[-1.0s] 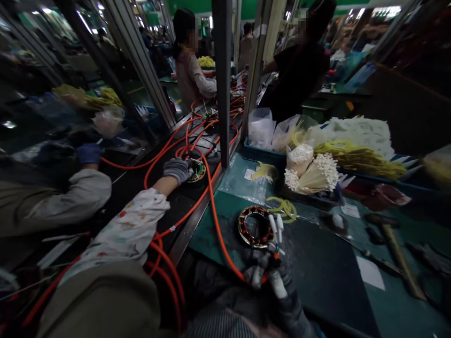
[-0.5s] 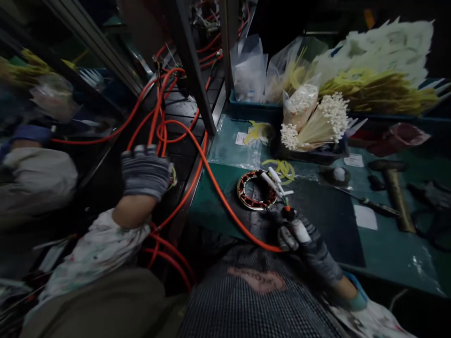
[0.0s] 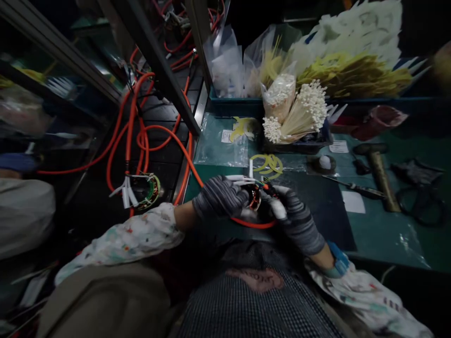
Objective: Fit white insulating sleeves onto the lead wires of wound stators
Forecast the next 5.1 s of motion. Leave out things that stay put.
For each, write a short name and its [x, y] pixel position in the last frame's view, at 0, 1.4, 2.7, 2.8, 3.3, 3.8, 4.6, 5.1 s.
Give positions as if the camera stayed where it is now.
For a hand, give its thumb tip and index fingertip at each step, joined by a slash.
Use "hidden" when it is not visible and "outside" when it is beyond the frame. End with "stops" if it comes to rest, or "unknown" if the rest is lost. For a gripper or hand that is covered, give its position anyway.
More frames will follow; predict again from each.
wound stator with orange cable: [247, 197] [256, 192] [242, 194] [241, 194] [241, 194] [248, 198] [239, 196] [234, 201]
curved yellow insulating strip: hidden hidden hidden hidden [248, 147] [283, 173] [242, 177] [227, 192]
left hand: [252, 203]/[245, 194] [279, 191]/[276, 191] [246, 151]/[243, 151] [248, 153]/[246, 151] [240, 151]/[239, 149] [261, 188]/[272, 181] [239, 190]/[241, 163] [236, 208]/[227, 189]
right hand: [272, 198]/[270, 187] [296, 200]/[305, 200] unknown

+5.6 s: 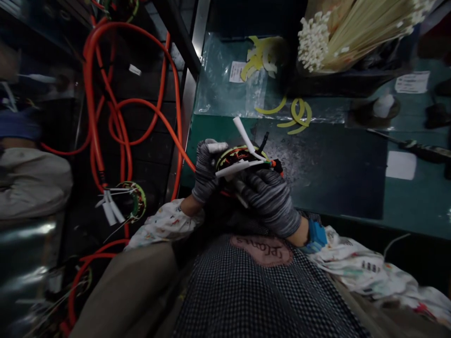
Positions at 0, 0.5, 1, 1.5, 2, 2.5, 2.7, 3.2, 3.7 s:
wound stator with orange cable: [238, 165] [241, 163] [257, 170] [257, 169] [274, 159] [281, 160] [279, 159] [248, 147] [251, 149]
curved yellow insulating strip: [231, 152] [235, 149] [253, 155] [252, 156] [272, 143] [281, 147] [279, 145] hidden hidden
left hand: [229, 163]/[220, 152] [234, 190]/[225, 147] [254, 191]/[244, 147] [259, 194]/[243, 149] [270, 180]/[264, 133] [271, 180]/[275, 136] [269, 180]/[271, 136] [248, 162]/[243, 119] [257, 169]/[261, 160]
right hand: [241, 185]/[231, 182] [245, 186]/[236, 180] [255, 175]/[264, 139] [255, 183]/[258, 153] [277, 175]/[270, 166] [277, 177]/[269, 167] [274, 178]/[267, 167] [253, 144]/[247, 128] [338, 78]/[360, 49]

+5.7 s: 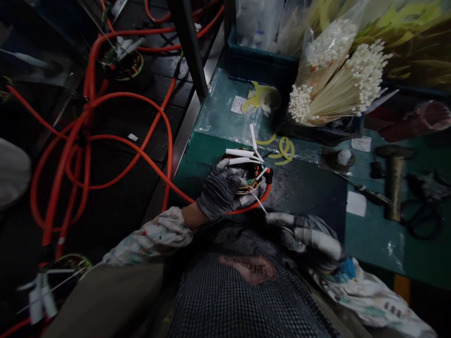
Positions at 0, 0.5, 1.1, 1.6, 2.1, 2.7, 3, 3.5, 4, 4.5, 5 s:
wound stator with orange cable: [247, 177] [247, 178] [244, 178] [245, 178] [245, 179] [245, 178] [245, 177] [240, 172] [239, 169] stops
white cable tie: [259, 203] [257, 201] [249, 184] [247, 186] [248, 186] [247, 191] [248, 191] [252, 186] [266, 150] [268, 157] hidden
white cable tie: hidden hidden hidden hidden hidden hidden hidden hidden hidden [296, 118] [255, 190]
left hand: [253, 194]/[245, 186] [251, 195]/[246, 187] [251, 193]/[248, 187] [252, 193]/[248, 185] [250, 191]/[246, 186] [251, 194]/[249, 184] [251, 192]/[249, 183] [230, 190]/[234, 182] [236, 185]/[232, 184] [237, 190]/[236, 186] [240, 194]/[236, 186]
right hand: [287, 230]/[262, 223] [270, 216]/[256, 210] [249, 168]/[242, 168] [252, 187]/[248, 185] [255, 184]/[250, 182] [253, 199]/[248, 195] [246, 192]/[242, 192] [246, 164]/[244, 149] [283, 135]/[288, 125] [295, 123]/[293, 121] [286, 182]/[293, 189]

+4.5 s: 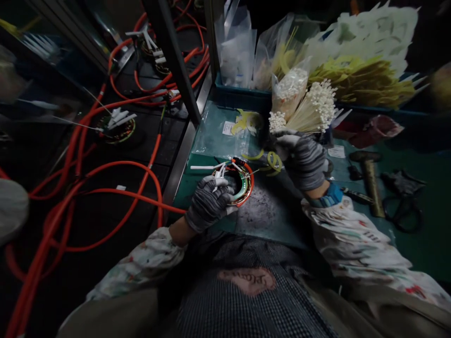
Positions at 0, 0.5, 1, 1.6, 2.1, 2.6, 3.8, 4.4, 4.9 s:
wound stator with orange cable: [233, 182] [233, 183] [234, 182] [234, 183] [234, 182] [236, 182] [234, 186] [240, 204] [256, 194]
white cable tie: [276, 137] [250, 201] [249, 216] [235, 194] [235, 198] [237, 200] [239, 209] [249, 243] [261, 233]
small white glue bottle: [327, 166] [327, 166] [327, 166] [327, 166] [327, 166] [327, 166] [264, 208] [257, 224] [277, 213]
left hand: [235, 203]/[233, 200] [238, 207]/[234, 199] [239, 204]/[233, 198] [240, 204]/[234, 199] [239, 202]/[236, 192] [237, 202]/[234, 197] [233, 174]/[236, 163] [240, 205]/[243, 183] [265, 188]/[262, 176]
right hand: [276, 141]/[275, 140] [275, 191]/[283, 197] [268, 231]/[253, 232] [236, 186]/[232, 186] [238, 196]/[234, 194] [232, 209]/[230, 210] [266, 212]/[264, 200] [247, 226]/[255, 223] [268, 213]/[269, 207]

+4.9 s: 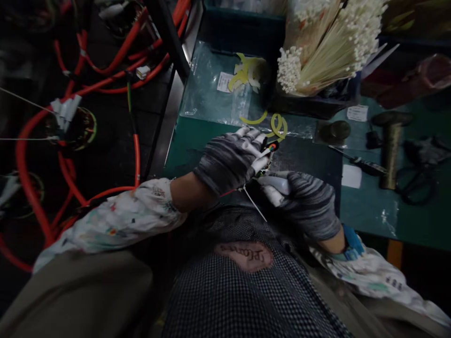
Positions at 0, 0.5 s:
wound stator with orange cable: [252, 163] [264, 164]
white cable tie: [255, 205] [272, 196]
small white glue bottle: [276, 184] [289, 172]
left hand: [264, 155]/[261, 143] [271, 134]/[269, 132]
right hand: [265, 184]/[267, 178] [274, 172]/[281, 164]

